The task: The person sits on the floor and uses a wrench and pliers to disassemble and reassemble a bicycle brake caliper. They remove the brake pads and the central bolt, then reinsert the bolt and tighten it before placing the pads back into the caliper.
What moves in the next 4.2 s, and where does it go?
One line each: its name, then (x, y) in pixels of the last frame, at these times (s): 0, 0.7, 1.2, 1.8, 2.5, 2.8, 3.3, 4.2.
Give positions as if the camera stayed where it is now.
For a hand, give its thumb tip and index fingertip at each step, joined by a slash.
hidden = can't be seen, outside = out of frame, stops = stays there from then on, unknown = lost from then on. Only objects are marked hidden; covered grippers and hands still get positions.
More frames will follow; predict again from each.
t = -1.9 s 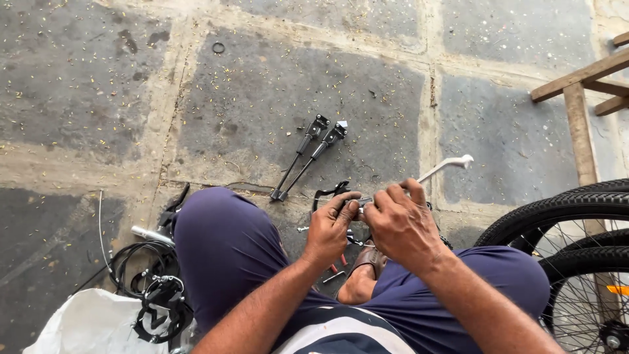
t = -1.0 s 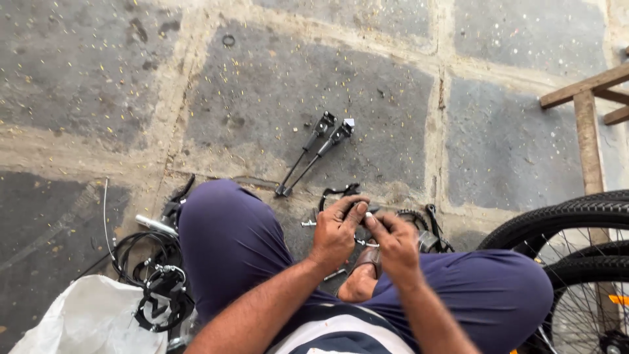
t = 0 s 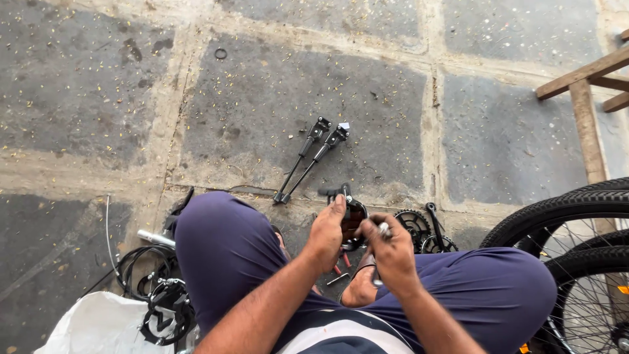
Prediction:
silver offset ring wrench: (380, 256) (400, 243) (424, 241) (438, 243) (413, 249) (411, 249) (393, 254) (403, 247)
black brake caliper: (349, 216) (359, 222) (367, 229) (373, 242) (370, 241) (365, 236) (367, 229) (358, 221)
left hand: (337, 196)/(354, 205) (374, 253)/(361, 223) (373, 266)/(368, 232) (370, 284)/(367, 254) (373, 274)/(378, 240) (361, 230)/(370, 217) (358, 219)/(369, 216) (353, 210)/(367, 212)
right hand: (368, 224)/(367, 222) (376, 232)/(377, 232) (391, 243)/(393, 237) (384, 268)/(396, 256) (375, 250)/(380, 223) (374, 243)/(384, 217) (364, 237)/(375, 216) (382, 222)/(384, 214)

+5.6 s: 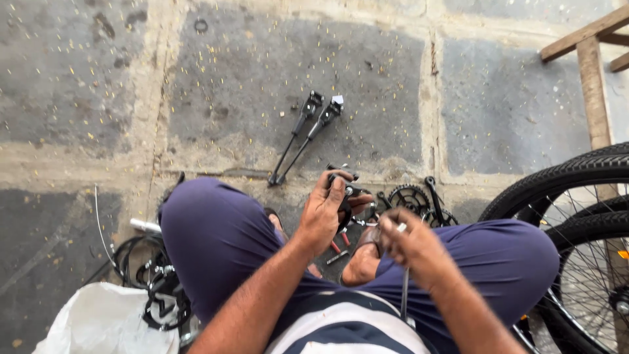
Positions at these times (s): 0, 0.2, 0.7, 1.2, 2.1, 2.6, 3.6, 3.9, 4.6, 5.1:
silver offset ring wrench: (405, 273) (393, 279) (423, 193) (376, 219) (422, 179) (430, 180) (408, 216) (439, 211) (393, 225) (423, 222)
black brake caliper: (347, 194) (340, 194) (342, 194) (322, 193) (318, 193) (323, 195) (330, 192) (332, 189) (367, 173) (363, 197)
left hand: (337, 181)/(352, 181) (332, 177)/(345, 178) (351, 186)/(356, 187) (354, 186)/(353, 186) (363, 189)/(358, 189) (368, 192)/(362, 190) (374, 197)/(369, 190) (370, 193)/(367, 189) (344, 193)/(350, 165) (369, 209)/(360, 188)
right hand: (384, 222)/(378, 233) (378, 242)/(369, 253) (368, 217)/(377, 217) (360, 211)/(362, 218) (370, 210)/(375, 207) (377, 211)/(381, 208) (374, 207)/(378, 213) (384, 212)/(395, 202) (383, 192)/(369, 193) (397, 204)/(395, 195)

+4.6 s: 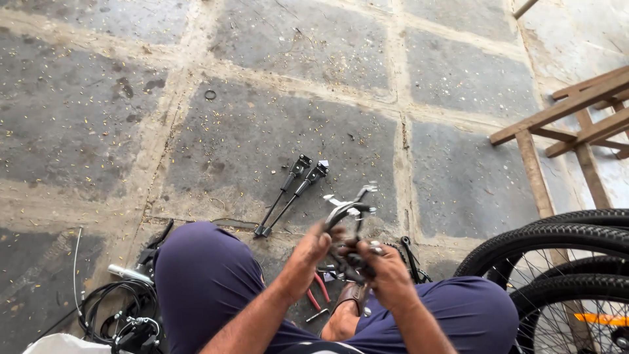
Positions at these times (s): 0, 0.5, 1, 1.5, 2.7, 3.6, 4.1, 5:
silver offset ring wrench: (371, 277) (398, 273) (416, 252) (426, 265) (408, 272) (420, 267) (418, 264) (412, 272)
black brake caliper: (349, 226) (345, 247) (353, 255) (353, 257) (356, 259) stops
left hand: (329, 240)/(334, 218) (350, 258)/(343, 240) (358, 270)/(343, 249) (359, 273)/(344, 250) (362, 277)/(346, 252) (365, 282)/(349, 257) stops
right hand: (363, 244)/(350, 245) (375, 255)/(374, 247) (389, 243)/(387, 225) (395, 250)/(390, 228) (396, 253)/(391, 231) (398, 245)/(404, 253) (397, 245)/(403, 257) (391, 244)/(397, 256)

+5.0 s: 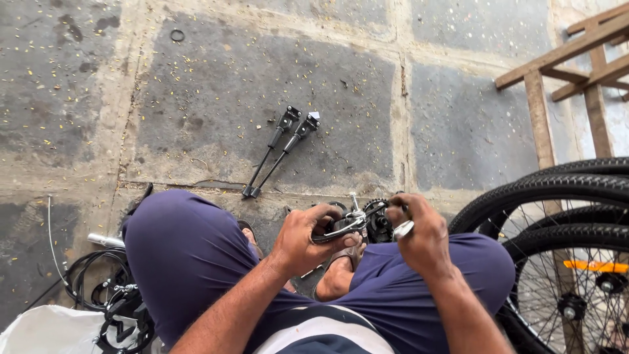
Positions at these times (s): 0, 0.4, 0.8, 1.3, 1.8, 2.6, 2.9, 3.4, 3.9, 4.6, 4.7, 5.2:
silver offset ring wrench: (409, 232) (409, 228) (372, 244) (392, 234) (395, 208) (388, 225) (385, 225) (410, 220) (388, 255) (348, 218) stops
black brake caliper: (349, 224) (350, 211) (326, 198) (325, 203) (335, 209) (338, 214) (339, 211) (335, 202) (321, 179) (325, 181) (325, 181) (332, 185)
left hand: (357, 244)/(342, 221) (345, 222)/(346, 216) (326, 224)/(342, 197) (323, 220)/(337, 205) (330, 220)/(341, 195) (335, 224)/(348, 197) (335, 221)/(346, 195) (339, 208)/(348, 202) (316, 191)/(343, 181) (322, 198)/(334, 172) (322, 194)/(342, 176) (330, 201)/(356, 186)
right hand: (388, 204)/(393, 216) (389, 205)/(392, 202) (345, 236)/(342, 224) (367, 224)/(373, 224) (361, 211)/(362, 203) (365, 217)/(358, 210) (374, 217)/(370, 201) (395, 227)/(389, 202) (390, 270)/(389, 243) (348, 239)/(346, 224) (346, 239)/(345, 229) (351, 234)/(345, 207)

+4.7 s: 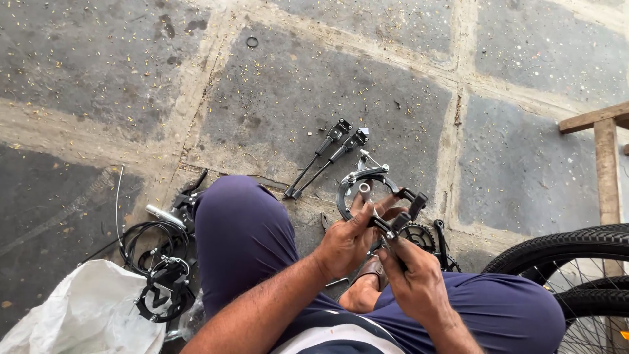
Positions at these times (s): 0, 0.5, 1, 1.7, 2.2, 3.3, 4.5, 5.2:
silver offset ring wrench: (386, 234) (387, 230) (383, 242) (385, 238) (386, 240) (446, 272) (479, 222) (467, 233)
black brake caliper: (371, 194) (378, 198) (381, 202) (381, 208) (382, 210) (380, 214) (387, 246) (379, 249)
left hand: (367, 206)/(389, 192) (375, 214)/(401, 204) (378, 227)/(400, 209) (380, 225)/(403, 218) (381, 229)/(403, 218) (375, 238)/(393, 217) (375, 267)/(397, 221) (380, 259)/(395, 235)
right hand: (384, 254)/(383, 244) (389, 251)/(386, 223) (393, 263)/(386, 236) (384, 257)/(385, 231) (383, 260)/(384, 237) (436, 285)/(431, 268) (448, 239)/(447, 235) (412, 249)/(435, 246)

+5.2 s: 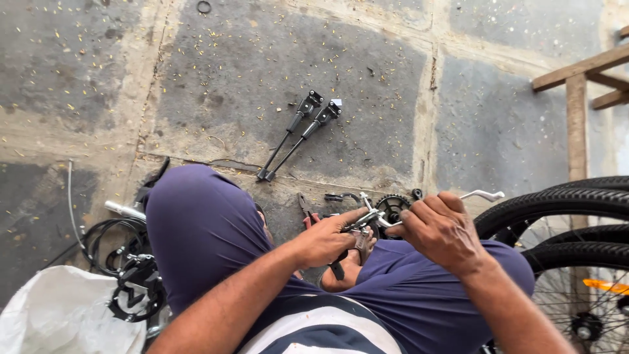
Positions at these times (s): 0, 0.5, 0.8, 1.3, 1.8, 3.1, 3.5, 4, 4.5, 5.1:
silver offset ring wrench: (442, 206) (462, 206) (457, 209) (490, 206) (386, 241) (381, 224) (400, 205) (373, 197) (364, 212) (365, 190)
black brake caliper: (356, 228) (361, 232) (364, 223) (357, 211) (342, 185) (348, 191) (226, 125) (106, 249) (135, 259) (135, 259)
black brake caliper: (344, 200) (344, 200) (344, 200) (344, 200) (344, 200) (344, 200) (344, 200) (344, 200) (346, 215) (329, 175)
left hand: (357, 238)/(372, 211) (357, 248)/(379, 228) (355, 238)/(380, 216) (359, 224)/(372, 201) (343, 216)/(356, 171) (345, 201)/(355, 190) (209, 152)/(228, 130) (116, 245)/(101, 238) (127, 258)/(111, 255) (280, 161)/(280, 148)
right hand: (388, 226)/(411, 222) (397, 232)/(428, 217) (394, 224)/(424, 216) (427, 224)/(452, 213) (359, 250)/(370, 219) (366, 222)/(362, 221) (383, 202)/(380, 200) (356, 199)/(362, 195) (342, 201)/(350, 202) (353, 164)/(346, 170)

